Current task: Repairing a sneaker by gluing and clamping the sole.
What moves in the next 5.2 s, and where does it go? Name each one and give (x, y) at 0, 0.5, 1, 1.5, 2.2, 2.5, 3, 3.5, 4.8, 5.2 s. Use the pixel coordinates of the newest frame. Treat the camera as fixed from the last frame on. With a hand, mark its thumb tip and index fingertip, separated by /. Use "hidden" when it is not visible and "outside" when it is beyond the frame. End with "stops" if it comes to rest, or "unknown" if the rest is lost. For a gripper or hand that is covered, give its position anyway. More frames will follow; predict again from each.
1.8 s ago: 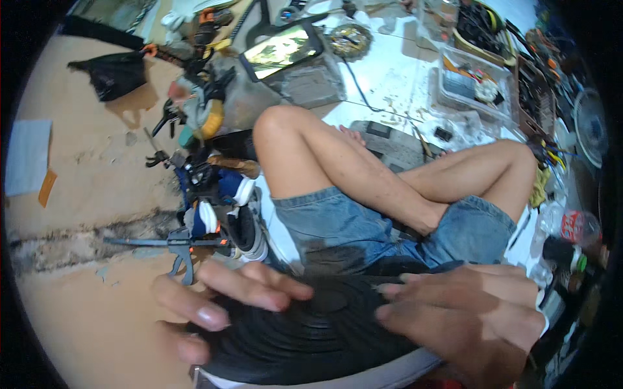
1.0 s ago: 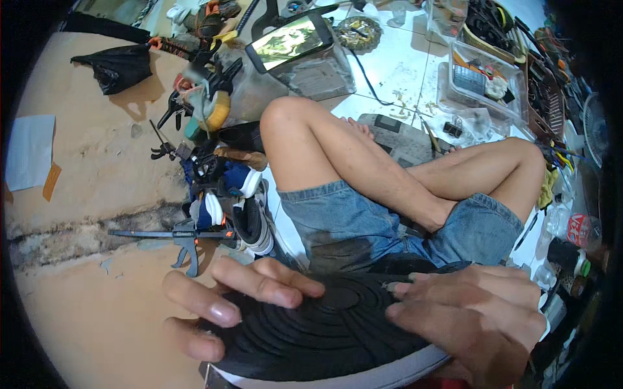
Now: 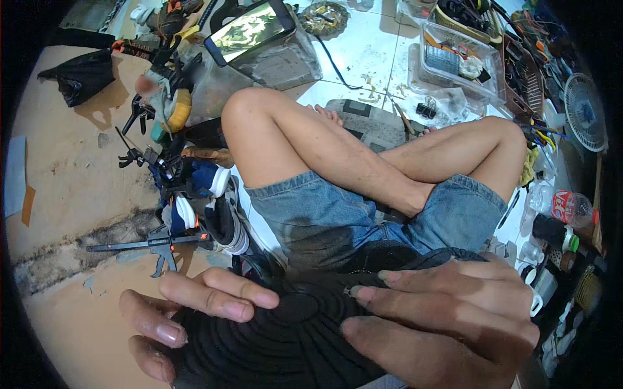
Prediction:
black and white sneaker: (287, 336) (285, 324) (277, 346) (264, 363) (388, 224) (382, 220) (380, 224) (384, 230) (390, 238) (393, 240)
black binder clip: hidden hidden hidden hidden (312, 198) (307, 197) (307, 215) (305, 224) hidden hidden
left hand: (141, 359)/(166, 330) (157, 365)/(177, 335) outside/(185, 373) (159, 375)/(169, 349) (348, 212)/(311, 172) (332, 227)/(315, 174) (304, 212)/(320, 183) (361, 214)/(349, 194) (368, 225)/(349, 204) (362, 222)/(345, 208)
right hand: (349, 339)/(348, 308) (368, 344)/(369, 298) (376, 371)/(375, 314) (361, 346)/(336, 339) (379, 210)/(385, 172) (379, 223)/(378, 175) (385, 220)/(373, 188) (375, 217)/(377, 192) (383, 227)/(379, 199) (384, 228)/(381, 203)

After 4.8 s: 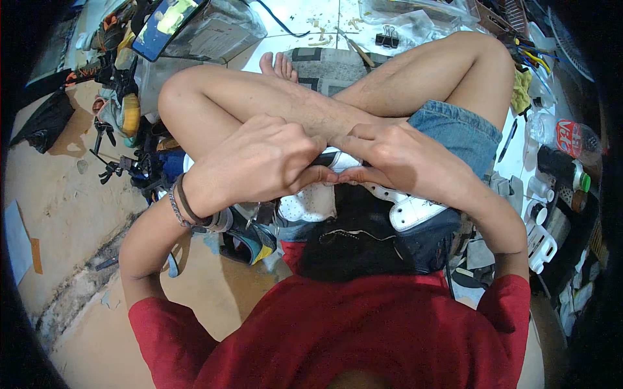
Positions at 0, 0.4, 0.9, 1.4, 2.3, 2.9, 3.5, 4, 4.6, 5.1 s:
black and white sneaker: (360, 190) (361, 192) (367, 191) (376, 184) (374, 190) (369, 171) (368, 155) (367, 145) (352, 133) (382, 144)
black binder clip: hidden hidden hidden hidden hidden hidden hidden (274, 142) (294, 133) (395, 131)
black binder clip: hidden hidden hidden hidden hidden hidden hidden hidden outside (481, 165)
left hand: (329, 177)/(304, 157) (320, 176)/(298, 162) (321, 176)/(297, 151) (322, 170)/(297, 149) (320, 174)/(288, 161) (313, 145)/(295, 119) (319, 124)/(307, 109) (328, 127)/(310, 117) (267, 109)/(298, 110) (371, 166)/(336, 98)
right hand: (350, 177)/(340, 145) (349, 178)/(341, 149) (352, 176)/(345, 151) (358, 165)/(355, 145) (352, 170)/(345, 150) (340, 137)/(323, 110) outside/(485, 7) outside/(488, 1) unknown

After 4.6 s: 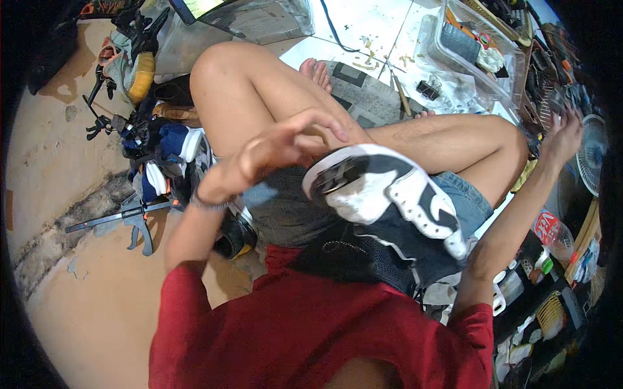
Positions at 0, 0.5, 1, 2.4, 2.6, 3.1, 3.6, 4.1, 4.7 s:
black and white sneaker: (389, 199) (424, 242) (434, 241) (447, 242) (447, 240) (447, 236) (452, 250) (453, 250) (461, 278)
black binder clip: (336, 177) (437, 237) hidden hidden hidden hidden hidden hidden hidden
black binder clip: (560, 105) (481, 294) (509, 290) (508, 207) (493, 198) (488, 219) (489, 220) (484, 215) (506, 256)
left hand: (321, 147)/(342, 150) (404, 247)/(412, 200) (415, 229)/(421, 180) (441, 219)/(451, 172) (441, 216)/(450, 170) (445, 217)/(451, 163) (452, 244)/(463, 184) (449, 255)/(466, 180) (458, 300)/(500, 242)
right hand: (573, 116)/(568, 106) (446, 313)/(484, 273) (483, 287)/(524, 280) (480, 239)/(545, 199) (471, 231)/(530, 192) (479, 256)/(522, 241) (502, 237)/(527, 232) (499, 230)/(522, 212) (527, 279)/(548, 242)

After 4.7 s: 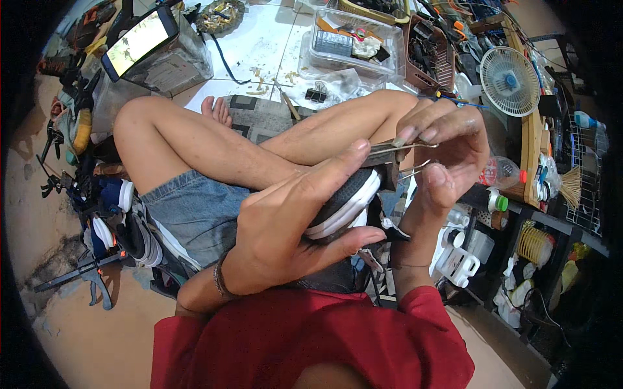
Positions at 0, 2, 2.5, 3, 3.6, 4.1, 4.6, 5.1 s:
black and white sneaker: (349, 206) (313, 183) (307, 180) (304, 187) (308, 193) (311, 195) (305, 198) (268, 180)
black binder clip: (385, 163) (472, 77) hidden hidden hidden hidden (281, 98) hidden
left hand: (372, 239)/(357, 147) (275, 159)/(256, 113) (289, 203)/(250, 113) (271, 165)/(245, 130) (264, 173)/(253, 140) (267, 174)/(259, 150) (240, 153)/(235, 137) (205, 124)/(208, 123)
right hand: (426, 171)/(429, 130) (498, 99)/(500, 51) (307, 193)/(307, 115) (289, 174)/(281, 120) (285, 181)/(287, 135) (283, 185)/(288, 145) (263, 167)/(276, 141) (424, 39)/(432, 43)

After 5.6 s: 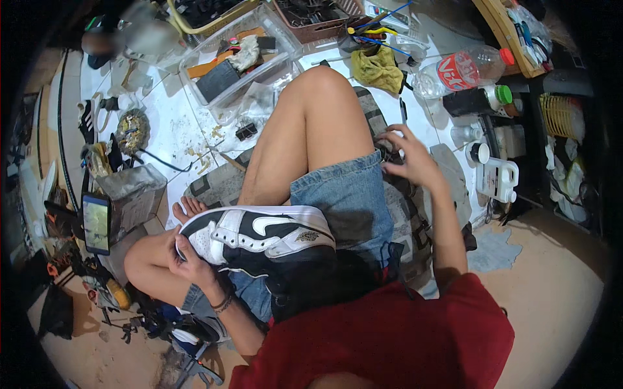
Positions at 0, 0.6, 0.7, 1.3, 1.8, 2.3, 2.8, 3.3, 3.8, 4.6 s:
black and white sneaker: (258, 238) (250, 255) (247, 261) (233, 293) (238, 292) (238, 290) (234, 293) (236, 302) (232, 308) (246, 329)
black binder clip: (389, 153) (416, 119) (389, 122) (213, 283) (211, 269) (214, 275) (224, 280) (222, 283) (228, 282) (263, 304)
left hand: (177, 235)/(180, 226) (201, 264)/(190, 251) (206, 266)/(191, 255) (221, 278)/(198, 270) (220, 273)/(198, 266) (218, 274)/(199, 269) (217, 282)/(198, 271) (226, 293)/(202, 289) (239, 313)/(196, 285) (260, 338)/(230, 309)
right hand: (389, 158)/(386, 139) (422, 112)/(417, 102) (403, 114)/(385, 97) (235, 284)/(196, 280) (239, 291)/(202, 248) (241, 293)/(214, 258) (250, 294)/(228, 280) (246, 293)/(224, 285) (255, 300)/(229, 274) (282, 310)/(247, 301)

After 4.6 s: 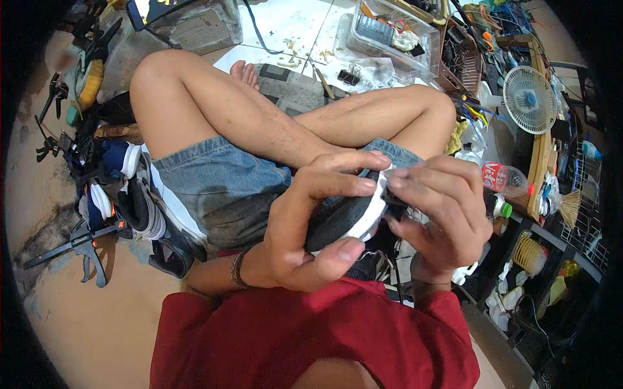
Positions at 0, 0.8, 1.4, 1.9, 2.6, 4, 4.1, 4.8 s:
black and white sneaker: (350, 216) (335, 182) (316, 177) (310, 175) (312, 180) (311, 168) (311, 165) (337, 157)
black binder clip: (394, 196) (312, 158) (250, 129) (248, 137) (249, 147) (246, 172) (245, 174) (319, 130)
left hand: (353, 237)/(363, 177) (269, 179)/(273, 133) (240, 160)/(215, 114) (261, 172)/(217, 118) (280, 182)/(238, 128) (299, 159)/(288, 134) (300, 152)/(289, 135) (287, 40)/(280, 41)
right hand: (389, 217)/(406, 179) (382, 198)/(366, 110) (323, 194)/(328, 126) (318, 179)/(324, 136) (317, 174)/(319, 139) (313, 158)/(315, 138) (317, 158)/(316, 138) (355, 145)/(363, 127)

